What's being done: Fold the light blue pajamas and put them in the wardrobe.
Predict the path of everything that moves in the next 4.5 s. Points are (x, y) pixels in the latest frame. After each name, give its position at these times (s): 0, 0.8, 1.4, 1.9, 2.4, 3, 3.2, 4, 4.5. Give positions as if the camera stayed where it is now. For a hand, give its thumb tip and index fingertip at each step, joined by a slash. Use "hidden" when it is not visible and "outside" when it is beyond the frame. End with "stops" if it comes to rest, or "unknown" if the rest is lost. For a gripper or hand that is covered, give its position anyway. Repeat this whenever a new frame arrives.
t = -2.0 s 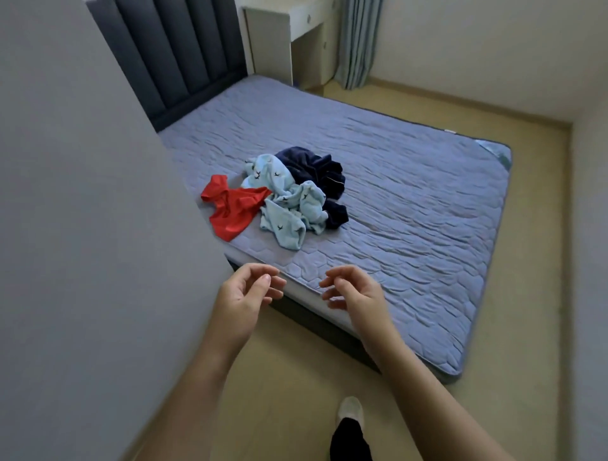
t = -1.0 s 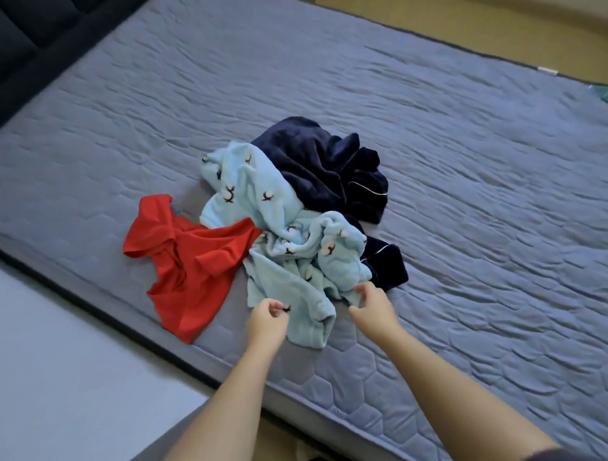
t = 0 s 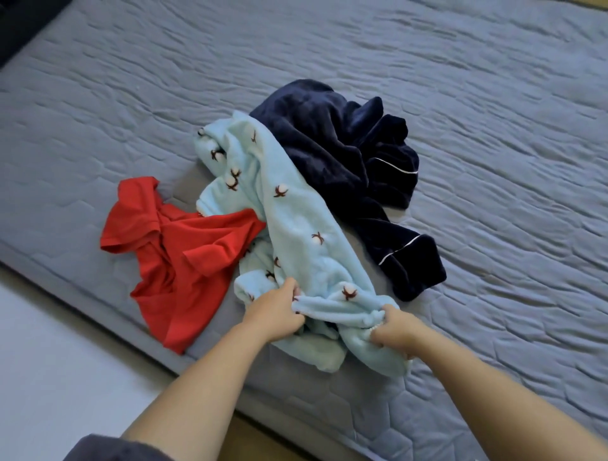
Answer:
left hand: (297, 311)/(296, 300) (338, 288)/(334, 287) unknown
right hand: (368, 334)/(375, 325) (368, 338)/(374, 339) unknown

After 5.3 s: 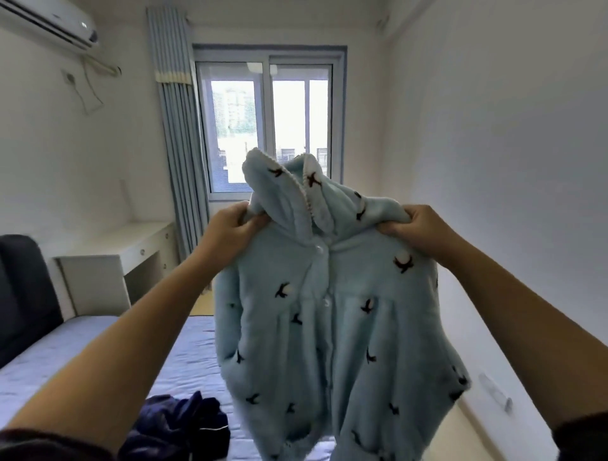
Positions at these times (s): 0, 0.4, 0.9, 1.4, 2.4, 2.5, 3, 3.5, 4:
light blue fleece pajama top: (328, 318) (322, 335) (321, 353) outside outside outside outside outside outside
left hand: (271, 212)/(263, 223) (273, 210)/(268, 216) (284, 265)/(276, 270) outside outside outside outside outside/(119, 453) outside
right hand: (377, 227)/(379, 228) (397, 220)/(388, 220) (352, 272)/(355, 273) outside outside outside outside outside outside

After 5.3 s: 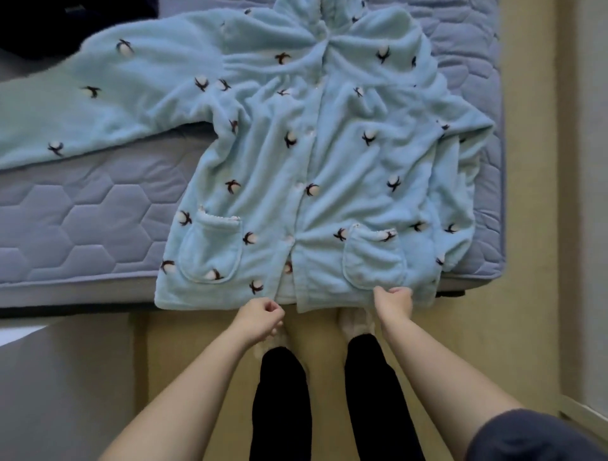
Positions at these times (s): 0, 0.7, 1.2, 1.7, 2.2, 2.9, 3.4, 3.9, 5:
light blue fleece pajama top: (309, 166) (349, 154) (361, 130) (446, 60) (481, 65) (464, 37) (463, 48) (493, 23) outside
left hand: (279, 312)/(282, 317) (438, 252)/(442, 258) (485, 161)/(487, 171) (472, 81)/(468, 72) (451, 71)/(449, 63) (487, 67)/(480, 58) (512, 78)/(503, 72) (489, 83)/(494, 76) outside
right hand: (377, 289)/(388, 291) (561, 230)/(570, 226) outside outside/(598, 132) outside outside/(601, 139) outside outside outside

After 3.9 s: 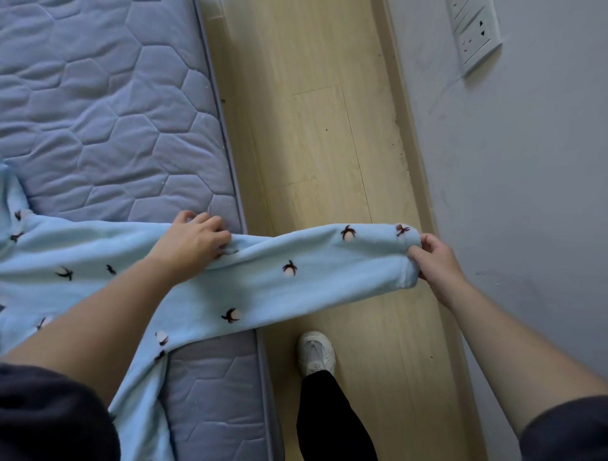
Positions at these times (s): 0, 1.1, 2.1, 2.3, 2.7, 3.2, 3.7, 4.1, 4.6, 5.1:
light blue fleece pajama top: (57, 299) outside outside outside outside outside outside outside outside outside
left hand: (216, 255)/(214, 250) (180, 245)/(225, 240) outside outside outside outside outside outside outside outside
right hand: (413, 253)/(405, 247) (197, 352)/(193, 281) outside/(58, 453) outside/(173, 437) outside outside outside outside outside outside

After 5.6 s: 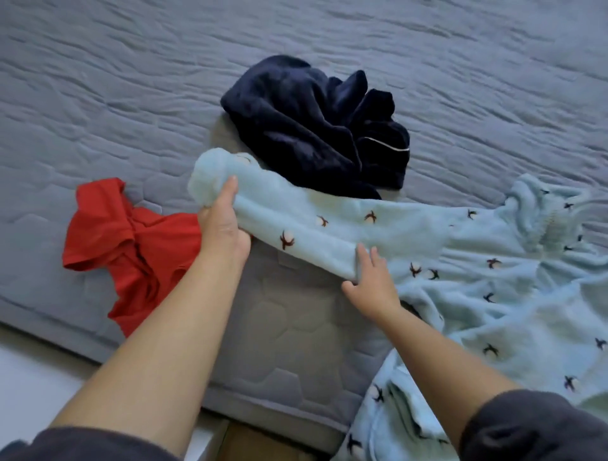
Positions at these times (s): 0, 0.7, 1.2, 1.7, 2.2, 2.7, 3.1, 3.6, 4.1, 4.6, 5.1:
light blue fleece pajama top: (494, 318) outside (567, 401) (517, 365) (528, 345) (531, 358) (527, 370) (517, 371) (519, 368) (540, 402) outside
left hand: (241, 178)/(235, 179) outside (533, 413)/(523, 402) (474, 261)/(452, 251) (512, 254)/(499, 225) (500, 345)/(485, 314) (441, 343)/(431, 342) (488, 366)/(481, 329) (394, 455)/(360, 419) outside outside
right hand: (346, 280)/(358, 243) outside outside outside outside outside/(603, 338) outside (556, 391)/(566, 361) outside outside outside

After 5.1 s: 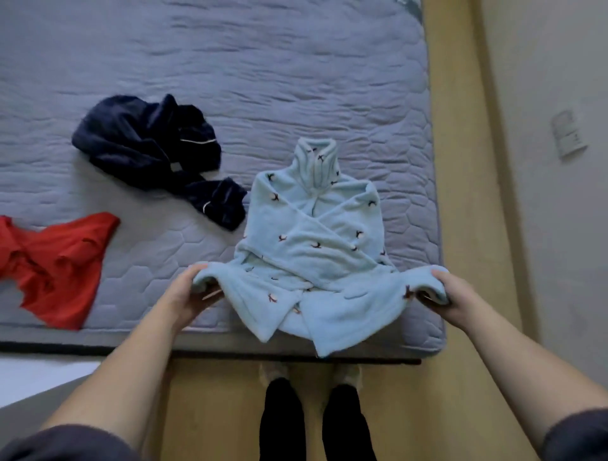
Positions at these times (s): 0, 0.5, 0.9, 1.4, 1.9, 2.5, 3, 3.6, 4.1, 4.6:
light blue fleece pajama top: (315, 257) (315, 188) (315, 194) (313, 201) (303, 271) (304, 272) (303, 269) (308, 270) (311, 270) (311, 264)
left hand: (212, 268)/(221, 268) (279, 202)/(272, 203) (285, 234)/(284, 243) (294, 228)/(286, 232) (258, 276)/(235, 275) (284, 257)/(275, 238) (328, 262)/(325, 242) (327, 250)/(322, 236) (287, 204)/(277, 195) (285, 175)/(284, 179)
right hand: (428, 274)/(420, 274) (364, 217)/(371, 213) (350, 245)/(354, 214) (358, 245)/(351, 237) (296, 342)/(299, 333) (324, 260)/(330, 240) (389, 288)/(394, 291) (403, 294)/(409, 290) (322, 244)/(324, 230) (325, 234)/(330, 217)

